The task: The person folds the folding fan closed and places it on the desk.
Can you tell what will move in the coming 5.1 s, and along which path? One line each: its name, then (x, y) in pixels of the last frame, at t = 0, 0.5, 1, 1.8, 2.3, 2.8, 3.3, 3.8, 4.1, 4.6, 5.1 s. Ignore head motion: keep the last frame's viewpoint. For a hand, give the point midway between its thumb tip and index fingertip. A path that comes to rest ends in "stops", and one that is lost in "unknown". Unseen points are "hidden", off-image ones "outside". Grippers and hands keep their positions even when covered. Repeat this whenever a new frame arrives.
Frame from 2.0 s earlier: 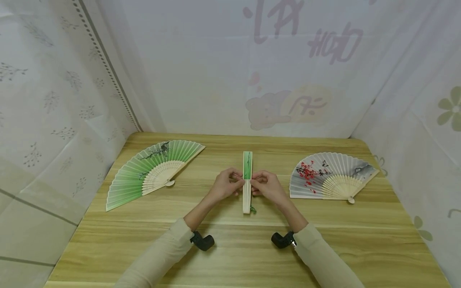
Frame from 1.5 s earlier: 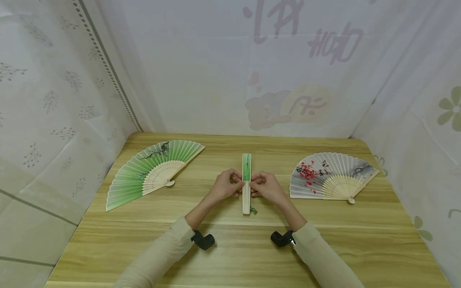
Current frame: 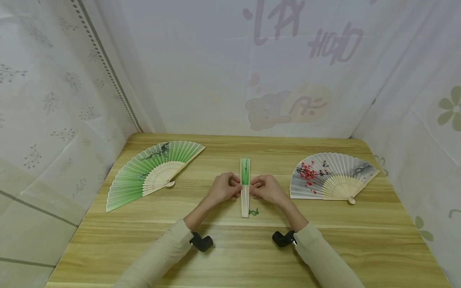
left hand: (236, 186) (226, 183) (214, 179) (189, 176) (173, 181) (149, 184) (127, 192) (110, 203) (104, 206) stops
right hand: (245, 188) (249, 185) (244, 178) (230, 172) (217, 169) (209, 168) (201, 167) (193, 168) (188, 169) (178, 171) (174, 170)

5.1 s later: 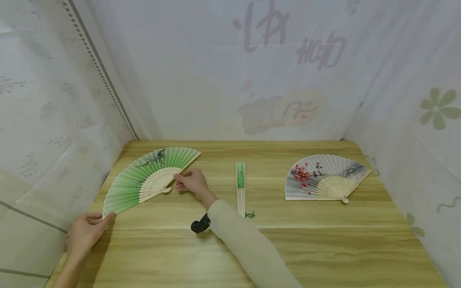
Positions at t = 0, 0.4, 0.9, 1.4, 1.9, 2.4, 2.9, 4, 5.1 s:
green folding fan with branch painting: (151, 173) (151, 173) (151, 174) (152, 171) (160, 157) (188, 148) (226, 141) (244, 145) (243, 146)
left hand: (99, 214) (98, 215) (97, 217) (98, 217) (105, 202) (129, 183) (164, 165) (185, 160) (186, 156)
right hand: (170, 176) (169, 176) (169, 178) (168, 178) (180, 167) (206, 162) (239, 161) (257, 169) (255, 168)

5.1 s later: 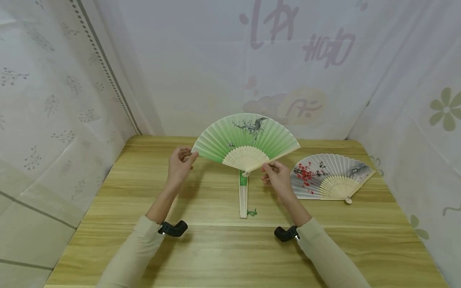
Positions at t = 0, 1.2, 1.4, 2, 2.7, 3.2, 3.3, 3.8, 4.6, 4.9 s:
left hand: (188, 152) (189, 150) (190, 149) (192, 146) (195, 143) (196, 142) (196, 142) stops

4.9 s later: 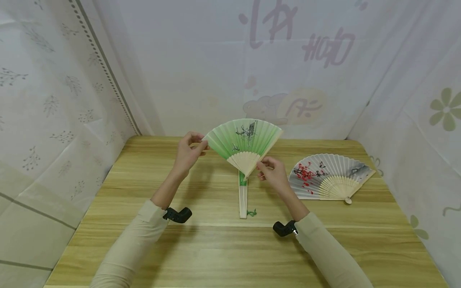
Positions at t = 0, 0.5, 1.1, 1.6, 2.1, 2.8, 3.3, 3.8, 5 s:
left hand: (199, 140) (200, 139) (203, 138) (206, 135) (211, 132) (214, 130) (217, 129) (218, 128) (222, 127)

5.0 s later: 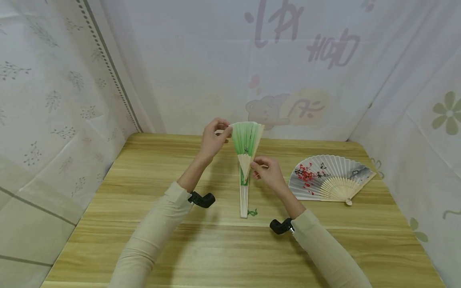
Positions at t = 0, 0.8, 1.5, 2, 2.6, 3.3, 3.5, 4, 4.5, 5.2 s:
left hand: (225, 126) (227, 126) (230, 126) (229, 126) (229, 126) (230, 127) (229, 127) (229, 127) (231, 127) (236, 140)

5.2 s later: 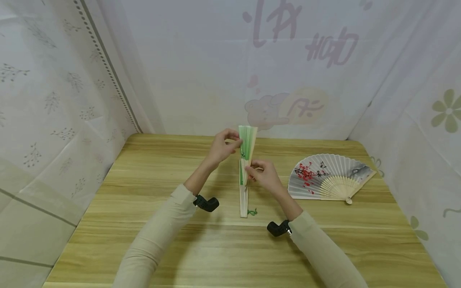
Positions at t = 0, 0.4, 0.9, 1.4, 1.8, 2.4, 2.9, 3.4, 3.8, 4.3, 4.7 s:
green folding fan with branch painting: (247, 155) (247, 155) (246, 156) (247, 157) (246, 157) (245, 156) (244, 156) (242, 156) (239, 158) (236, 162) (230, 166)
left hand: (235, 139) (234, 139) (234, 138) (237, 142) (237, 142) (235, 144) (235, 144) (233, 145) (231, 155) (225, 158) (220, 163)
right hand: (241, 169) (240, 168) (239, 169) (239, 169) (239, 170) (241, 167) (241, 166) (238, 164) (237, 165) (233, 168) (226, 172)

